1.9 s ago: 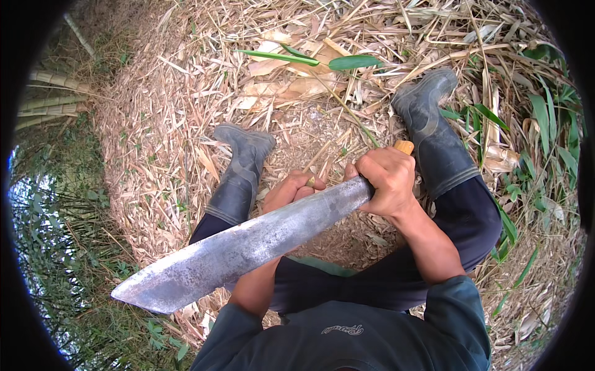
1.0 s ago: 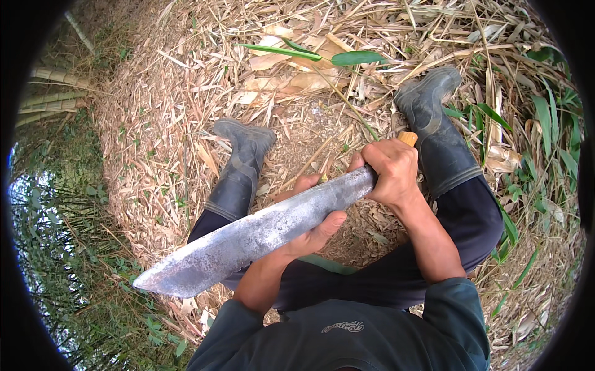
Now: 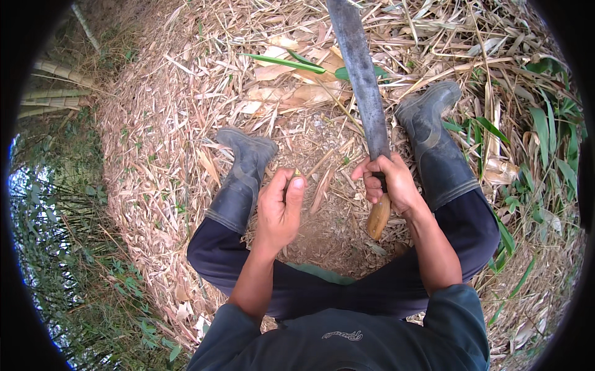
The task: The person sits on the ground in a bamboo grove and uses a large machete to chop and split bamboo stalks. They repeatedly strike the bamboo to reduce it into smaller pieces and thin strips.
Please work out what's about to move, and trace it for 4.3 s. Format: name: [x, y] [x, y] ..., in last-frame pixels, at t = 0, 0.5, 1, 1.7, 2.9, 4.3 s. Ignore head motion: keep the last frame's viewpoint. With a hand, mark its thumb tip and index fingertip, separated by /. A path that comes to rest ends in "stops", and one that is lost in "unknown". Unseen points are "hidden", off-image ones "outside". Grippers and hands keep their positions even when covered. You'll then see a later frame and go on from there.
machete with wooden handle: [365, 93] [356, 88] [297, 136] [298, 228] [312, 223] [305, 224]
thin green bamboo stick: [295, 176] [307, 169] [314, 181] [331, 191] [339, 190] [336, 188]
left hand: [297, 181]/[303, 186] [312, 172]/[313, 178] [325, 182]/[319, 180] [337, 207]/[334, 194] [363, 226]/[344, 199] [359, 226]/[349, 198]
right hand: [373, 164]/[354, 173] [372, 170]/[352, 165] [363, 182]/[372, 181] [362, 197]/[375, 184] [366, 174]/[373, 174] [363, 181]/[372, 179]

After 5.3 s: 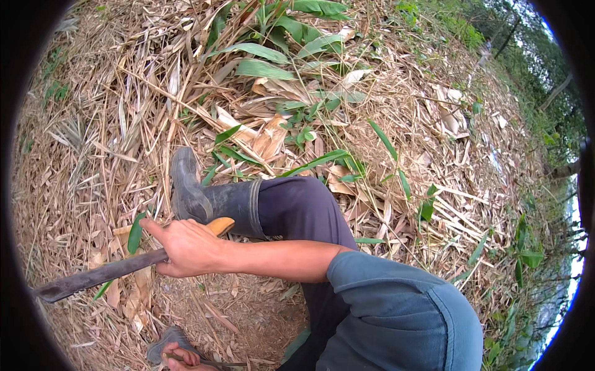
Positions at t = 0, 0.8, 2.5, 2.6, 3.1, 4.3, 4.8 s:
machete with wooden handle: [125, 266] [259, 286] [235, 370] [235, 369] [239, 369] [152, 235] outside
thin green bamboo stick: [191, 360] [206, 361] [215, 328] [214, 328] [214, 331] [195, 348] [209, 336]
left hand: [167, 355]/[184, 354] [172, 349]/[180, 341] [220, 330]/[219, 328] [221, 332]/[219, 329] [228, 340]/[216, 329] [197, 350]/[199, 343] [212, 335]/[209, 333]
right hand: [166, 262]/[152, 223] [281, 312]/[290, 316] [228, 315]/[217, 308] [228, 314]/[217, 308] [226, 311]/[217, 306] [199, 254]/[204, 249] [217, 316]/[211, 308]

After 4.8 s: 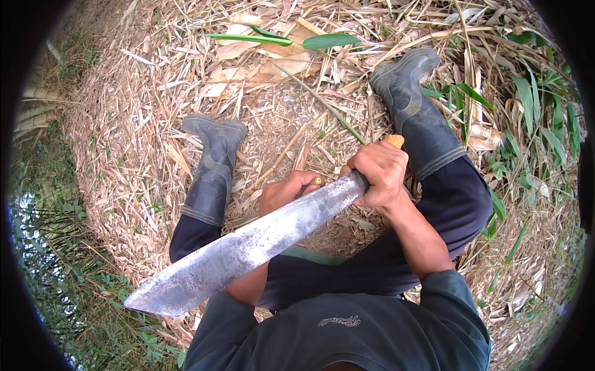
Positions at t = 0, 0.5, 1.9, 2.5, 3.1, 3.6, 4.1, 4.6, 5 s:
machete with wooden handle: [274, 231] [275, 230] [269, 230] [277, 232] [285, 106] [274, 237] [277, 243] [317, 80] [268, 230]
thin green bamboo stick: [312, 184] [315, 185] [313, 186] [313, 190] [298, 192] [306, 194] [308, 198] [294, 190] [301, 185]
left hand: [318, 188]/[315, 182] [322, 203]/[318, 183] [324, 207]/[316, 184] [321, 206]/[315, 186] [302, 198]/[303, 192] [317, 206]/[308, 190] [316, 208]/[311, 192] [314, 198]/[315, 190] [314, 192]/[306, 179]
right hand: [344, 180]/[355, 171] [346, 175]/[356, 170] [349, 187]/[360, 172] [348, 182]/[361, 169] [371, 147]/[381, 146] [349, 198]/[359, 176] [347, 195]/[358, 174] [376, 136]/[381, 139] [347, 190]/[356, 171]

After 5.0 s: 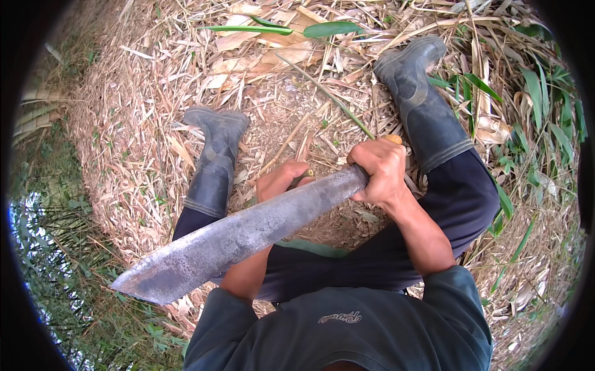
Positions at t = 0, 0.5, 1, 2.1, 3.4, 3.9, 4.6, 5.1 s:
machete with wooden handle: [268, 223] [271, 222] [268, 182] [278, 219] [287, 218] [273, 228] [278, 226] [280, 210]
thin green bamboo stick: [301, 177] [308, 179] hidden [317, 177] [249, 188] [306, 179] [252, 193] [249, 199]
left hand: [314, 184]/[306, 171] [319, 196]/[310, 176] [318, 181]/[318, 173] [329, 192]/[328, 172] [336, 224]/[334, 211] [320, 187]/[317, 174] [321, 193]/[319, 174] [317, 196]/[313, 181]
right hand: [349, 182]/[358, 163] [350, 181]/[360, 164] [357, 159]/[370, 150] [357, 180]/[370, 159] [362, 151]/[372, 142] [351, 181]/[362, 162] [356, 183]/[366, 164] [353, 170]/[364, 153]

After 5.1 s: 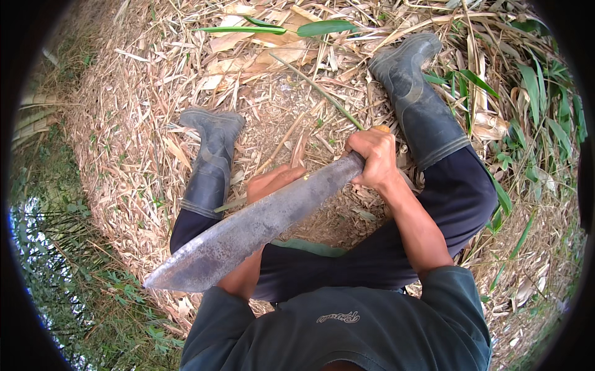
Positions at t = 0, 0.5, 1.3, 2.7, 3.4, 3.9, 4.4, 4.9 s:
machete with wooden handle: [276, 211] [260, 199] [269, 220] [273, 228] [308, 76] [269, 232] [278, 243] [328, 60]
thin green bamboo stick: [244, 200] [245, 200] [246, 200] [255, 201] [302, 200] [261, 202] [258, 205] [292, 182]
left hand: [312, 196]/[308, 180] [304, 185]/[301, 167] [308, 188]/[303, 170] [320, 191]/[322, 165] [338, 204]/[334, 191] [325, 189]/[326, 175] [321, 189]/[321, 175] [315, 179]/[308, 170]
right hand: [349, 169]/[359, 151] [344, 164]/[356, 153] [345, 177]/[357, 162] [340, 182]/[358, 162] [366, 128]/[376, 134] [343, 187]/[354, 166] [341, 187]/[354, 167] [360, 132]/[362, 137]

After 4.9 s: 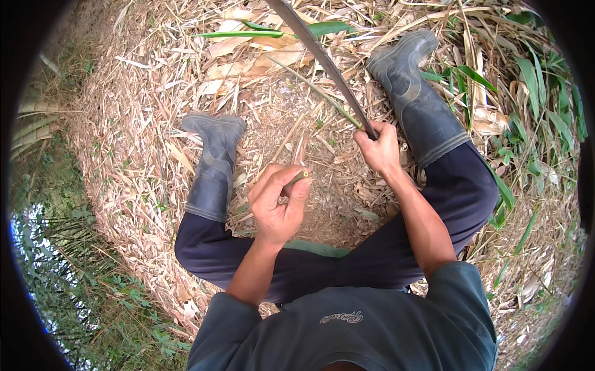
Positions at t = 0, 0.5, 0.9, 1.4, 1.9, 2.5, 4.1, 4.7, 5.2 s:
machete with wooden handle: [324, 61] [294, 84] [297, 84] [307, 81] [345, 80] [327, 78] [366, 96] [369, 98] [254, 192]
thin green bamboo stick: [290, 184] [273, 171] [274, 177] [262, 172] [269, 167] [319, 160] [288, 165] [296, 166] hidden
left hand: [313, 180]/[306, 171] [272, 173]/[285, 170] [234, 153]/[257, 167] [179, 177]/[188, 188] [199, 190]/[200, 199] [309, 163]/[300, 140] [301, 162]/[301, 153] [310, 159]/[308, 154] [318, 175]/[320, 167]
right hand: [358, 132]/[361, 137] [342, 149]/[346, 153] [344, 149]/[348, 153] [341, 145]/[345, 150] [328, 149]/[325, 144] [326, 155]/[330, 158] [358, 165]/[313, 148] [364, 158]/[319, 149] [344, 166]/[351, 157]

